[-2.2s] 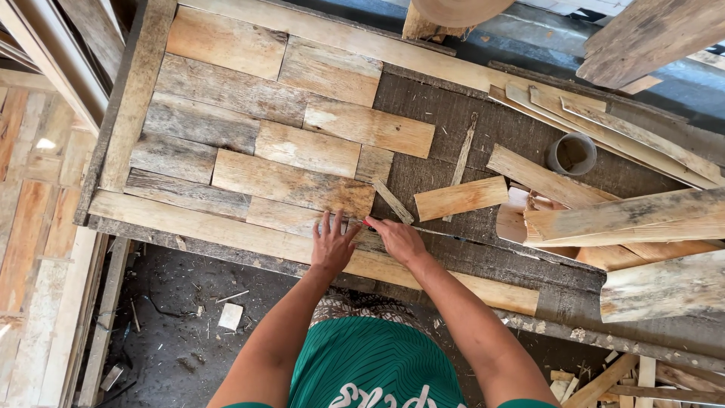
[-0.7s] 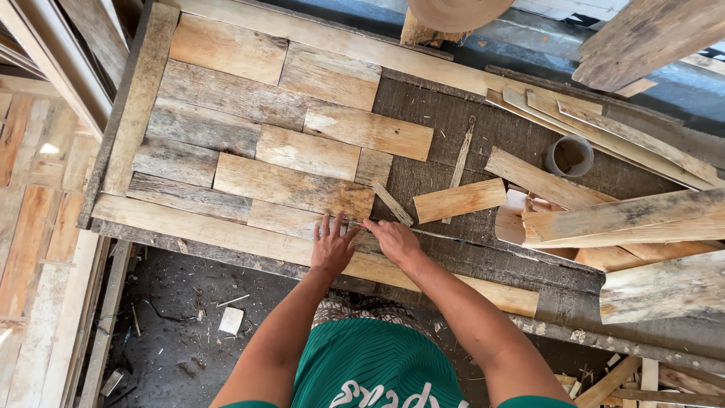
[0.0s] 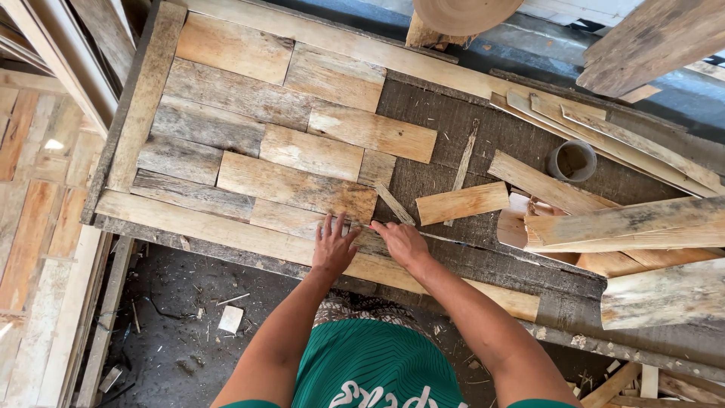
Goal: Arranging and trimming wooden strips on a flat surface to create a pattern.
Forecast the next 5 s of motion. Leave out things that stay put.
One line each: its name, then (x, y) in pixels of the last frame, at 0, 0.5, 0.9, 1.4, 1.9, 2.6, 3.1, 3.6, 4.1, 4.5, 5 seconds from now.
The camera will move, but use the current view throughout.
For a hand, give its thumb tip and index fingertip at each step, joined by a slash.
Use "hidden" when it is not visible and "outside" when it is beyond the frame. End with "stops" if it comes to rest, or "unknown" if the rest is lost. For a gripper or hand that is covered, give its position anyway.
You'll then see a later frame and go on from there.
right hand: (396, 235)/(374, 221) (397, 236)/(377, 223) (404, 239)/(381, 223) (410, 240)/(388, 225) (417, 242)/(394, 228) (425, 246)/(404, 226) (400, 239)/(376, 223) (400, 240)/(376, 222) (399, 241)/(375, 223) (400, 241)/(376, 224) (406, 239)/(383, 225)

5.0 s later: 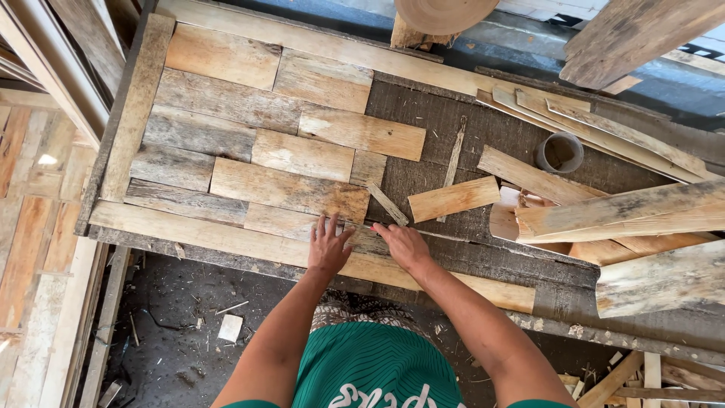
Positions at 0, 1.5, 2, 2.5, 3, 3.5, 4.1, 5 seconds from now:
red utility knife: hidden (409, 228) (395, 232) (394, 231) (393, 231) (395, 233) (401, 236) (395, 233)
left hand: (352, 248)/(353, 228) (350, 247)/(354, 231) (360, 257)/(375, 236) stops
right hand: (401, 235)/(377, 222) (424, 236)/(408, 219) (413, 240)/(395, 226) (416, 242)/(393, 225) (417, 240)/(393, 226) (417, 240)/(396, 226) (425, 242)/(404, 229) (420, 240)/(395, 225)

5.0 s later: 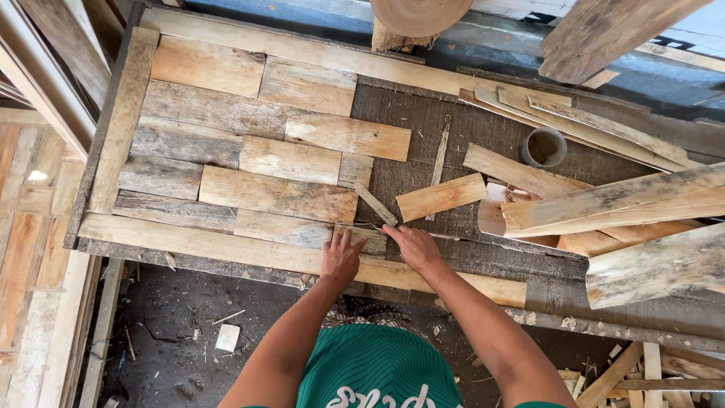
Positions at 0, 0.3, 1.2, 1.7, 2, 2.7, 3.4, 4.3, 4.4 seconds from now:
red utility knife: (385, 231) (384, 231) (384, 232) (387, 233) (388, 234) (399, 237) (381, 233) (423, 244) (421, 242)
right hand: (410, 237)/(385, 224) (409, 241)/(384, 224) (408, 239)/(385, 227) (412, 236)/(390, 226) (412, 235)/(391, 226) (423, 241)/(401, 229) (403, 239)/(381, 226) (429, 252)/(424, 242) (427, 248)/(425, 237)

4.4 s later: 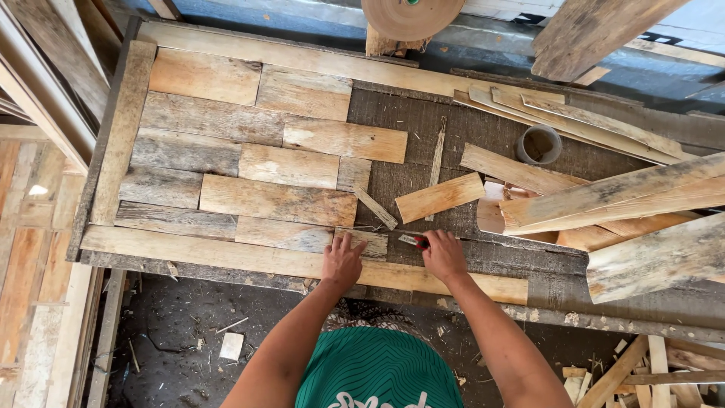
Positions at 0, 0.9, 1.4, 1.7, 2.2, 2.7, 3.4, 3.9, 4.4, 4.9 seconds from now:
left hand: (356, 261)/(364, 241) (360, 261)/(367, 241) (359, 261)/(367, 239) (359, 261)/(366, 239) (359, 262)/(366, 239) (360, 263)/(366, 240) (359, 263)/(367, 240) (354, 260)/(364, 240) (333, 246)/(342, 234) (340, 247)/(342, 237)
right hand: (429, 249)/(426, 237) (380, 228)/(379, 225) (381, 231)/(380, 228) (384, 228)/(383, 229) (377, 230)/(379, 226) (370, 227)/(371, 227) (390, 233)/(393, 230) (374, 251)/(382, 232) (376, 263)/(376, 230) (379, 261)/(378, 228)

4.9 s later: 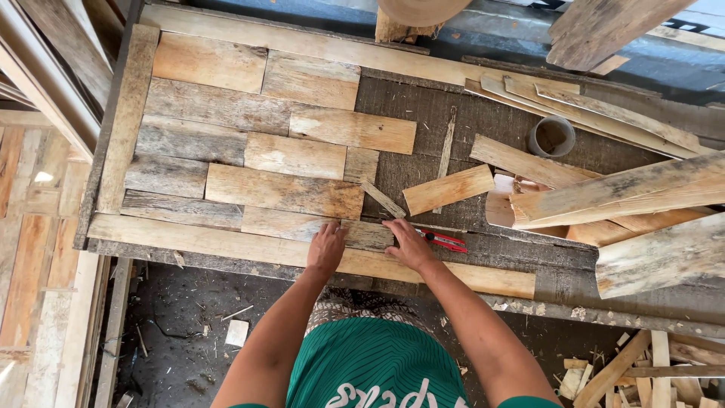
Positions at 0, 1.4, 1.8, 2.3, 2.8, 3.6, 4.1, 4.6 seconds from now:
red utility knife: (442, 240) (442, 240) (442, 240) (442, 240) (442, 240) (479, 247) (526, 224) (507, 204)
short narrow gray wood strip: (384, 199) (381, 201) (385, 204) (400, 218) (397, 240) (399, 233) stops
left hand: (344, 240)/(346, 229) (348, 232)/(349, 222) (344, 227)/(346, 218) (364, 223)/(363, 220) (372, 227)/(358, 241) (423, 227)/(408, 237) (437, 231)/(426, 241) (430, 217)/(427, 193)
right hand: (384, 254)/(384, 221) (387, 223)/(383, 210) (396, 217)/(394, 213) (410, 226)/(411, 220) (426, 243)/(429, 236) (421, 247)/(425, 235) (471, 224)/(470, 225) (459, 207)/(465, 204)

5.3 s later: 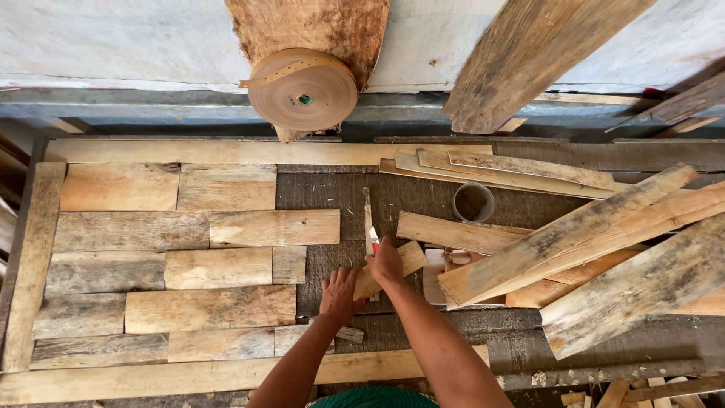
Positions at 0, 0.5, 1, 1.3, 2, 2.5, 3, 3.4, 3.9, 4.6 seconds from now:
red utility knife: (375, 245) (391, 229) (381, 173) (379, 166) (436, 254) (525, 279) (604, 282) (625, 280) (624, 269) (603, 279)
long thin wood sliver: (368, 230) (381, 211) (389, 150) hidden hidden hidden hidden hidden hidden hidden
long mottled tan wood plank: (589, 235) (589, 235) (589, 235) (589, 235) (589, 235) (588, 232) (566, 237) (576, 224) (579, 227) (569, 263)
left hand: (362, 301)/(358, 265) (366, 297)/(360, 264) (365, 262)/(359, 240) (366, 263)/(357, 242) (411, 270)/(402, 246) (489, 292)/(473, 250) (523, 285)/(493, 236) (522, 283)/(504, 238) (521, 283)/(510, 240) (506, 291)/(503, 245)
right hand: (366, 255)/(381, 245) (377, 218)/(382, 223) (387, 152)/(386, 154) (382, 148)/(384, 144) (441, 225)/(437, 222) (504, 258)/(504, 249) (553, 261)/(548, 252) (565, 262)/(559, 254) (564, 262)/(560, 253) (555, 273)/(562, 263)

